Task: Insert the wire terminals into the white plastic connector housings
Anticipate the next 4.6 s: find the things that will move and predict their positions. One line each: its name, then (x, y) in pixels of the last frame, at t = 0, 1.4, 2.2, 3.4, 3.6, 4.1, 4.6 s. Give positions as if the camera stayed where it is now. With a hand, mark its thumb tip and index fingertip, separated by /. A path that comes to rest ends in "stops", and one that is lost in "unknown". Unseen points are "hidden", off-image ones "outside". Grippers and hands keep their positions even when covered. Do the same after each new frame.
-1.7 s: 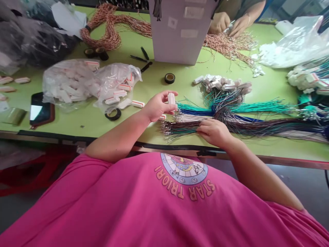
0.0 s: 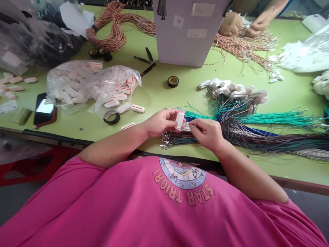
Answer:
white connector housing: (179, 120) (176, 124) (177, 125) (180, 127) (180, 126) (176, 131) (176, 131)
left hand: (180, 125)/(184, 114) (175, 132)/(180, 120) (176, 131)/(183, 119) (182, 134)/(185, 121) (182, 132)/(183, 120) (173, 137)/(182, 129) (173, 137)/(182, 129)
right hand: (191, 124)/(187, 128) (191, 135)/(192, 139) (189, 135)/(181, 129) (186, 130)/(186, 136) (188, 127)/(185, 131) (196, 129)/(194, 131) (193, 128)/(192, 129)

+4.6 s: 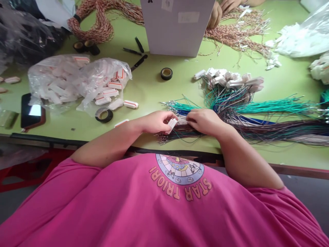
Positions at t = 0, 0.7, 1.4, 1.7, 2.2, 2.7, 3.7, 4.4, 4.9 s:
white connector housing: (172, 125) (172, 123) (181, 120) (181, 120) (181, 120) (179, 118) (179, 122) (179, 123) (181, 119)
left hand: (169, 131)/(178, 122) (169, 129)/(179, 119) (183, 121)/(186, 113) (183, 123)/(186, 114) (183, 123)/(185, 113) (181, 121)/(183, 111) (183, 126)/(182, 117) (183, 126)/(183, 119) (184, 121)/(185, 112)
right hand: (189, 121)/(189, 122) (195, 118)/(192, 119) (199, 104)/(200, 106) (198, 108)/(201, 108) (190, 117)/(192, 122) (192, 121)/(193, 126) (193, 113)/(192, 117) (198, 114)/(195, 114) (192, 117)/(188, 121)

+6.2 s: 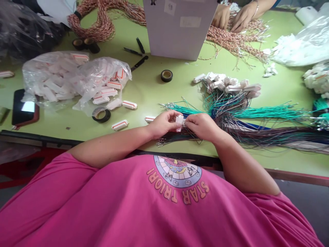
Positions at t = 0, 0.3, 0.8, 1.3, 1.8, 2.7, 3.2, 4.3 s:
white connector housing: (179, 123) (179, 123) (179, 123) (179, 123) (178, 122) (179, 124) (241, 90) (253, 89)
left hand: (183, 125)/(182, 117) (183, 125)/(181, 118) (182, 125)/(181, 118) (183, 126)/(182, 118) (182, 125)/(182, 116) (182, 126)/(182, 120) (184, 119)/(182, 116) (116, 100)/(121, 92)
right hand: (186, 122)/(186, 128) (185, 122)/(187, 128) (186, 118)/(187, 123) (197, 110)/(193, 110) (191, 119)/(187, 122) (187, 123)/(188, 127) (232, 105)/(230, 105) (220, 139)/(222, 144)

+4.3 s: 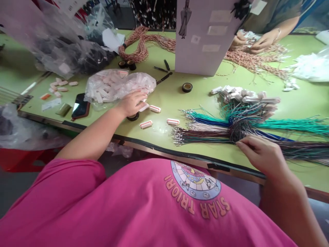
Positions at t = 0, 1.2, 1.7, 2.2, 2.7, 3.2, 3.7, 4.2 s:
handful of white connector housings: (155, 108) (169, 118) (173, 120) (190, 126) (185, 126) (186, 127) (186, 127) (190, 126)
white connector housing: (173, 121) (172, 109) stops
left hand: (146, 105)/(149, 99) (170, 121)/(173, 114) (181, 107)/(186, 115) (200, 119)/(198, 124) (189, 126)/(196, 122) (194, 124)/(196, 120) (196, 126)/(193, 122) (196, 127)/(193, 121)
right hand: (239, 143)/(241, 149) (214, 143)/(211, 145) (192, 140)/(190, 144) (202, 126)/(202, 127) (202, 127)/(200, 131) (201, 128)/(202, 135) (197, 130)/(197, 135) (196, 129)/(196, 133)

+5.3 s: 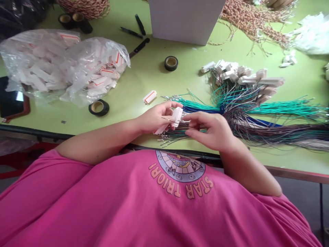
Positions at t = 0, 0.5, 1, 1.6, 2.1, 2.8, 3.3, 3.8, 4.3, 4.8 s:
handful of white connector housings: (172, 119) (172, 118) (173, 118) (174, 119) (172, 121) (185, 115) (181, 114) (180, 114) (183, 117) (182, 123)
left hand: (178, 121)/(182, 107) (180, 119)/(181, 107) (179, 121)/(180, 107) (179, 122)/(179, 110) (175, 125)/(178, 115) (188, 118)/(191, 108) (188, 114)/(190, 101) (189, 116)/(188, 104) (189, 122)/(189, 110) (185, 128)/(187, 118)
right hand: (189, 128)/(183, 121) (190, 120)/(186, 122) (192, 120)/(191, 126) (185, 121)/(181, 125) (195, 115)/(192, 118) (200, 114)/(196, 114) (200, 113)/(195, 118) (198, 115)/(194, 119) (197, 111)/(194, 115) (197, 112)/(195, 116)

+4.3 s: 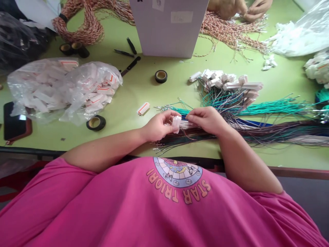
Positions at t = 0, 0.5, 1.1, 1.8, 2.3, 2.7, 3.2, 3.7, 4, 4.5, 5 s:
left hand: (180, 130)/(180, 118) (177, 135)/(180, 126) (179, 128)/(182, 118) (179, 124)/(179, 115) (180, 126)/(178, 116) (180, 127)/(179, 118) (179, 127)/(179, 119) (179, 127)/(180, 117) (179, 126)/(180, 117) (178, 125)/(179, 117) (180, 128)/(180, 120)
right hand: (188, 118)/(186, 122) (188, 119)/(188, 123) (188, 122)/(183, 123) (189, 119)/(187, 124) (187, 118)/(188, 126) (185, 116)/(185, 120) (197, 110)/(192, 111) (188, 122)/(185, 124) (189, 121)/(185, 124) (188, 121)/(187, 125) (183, 122)/(183, 128)

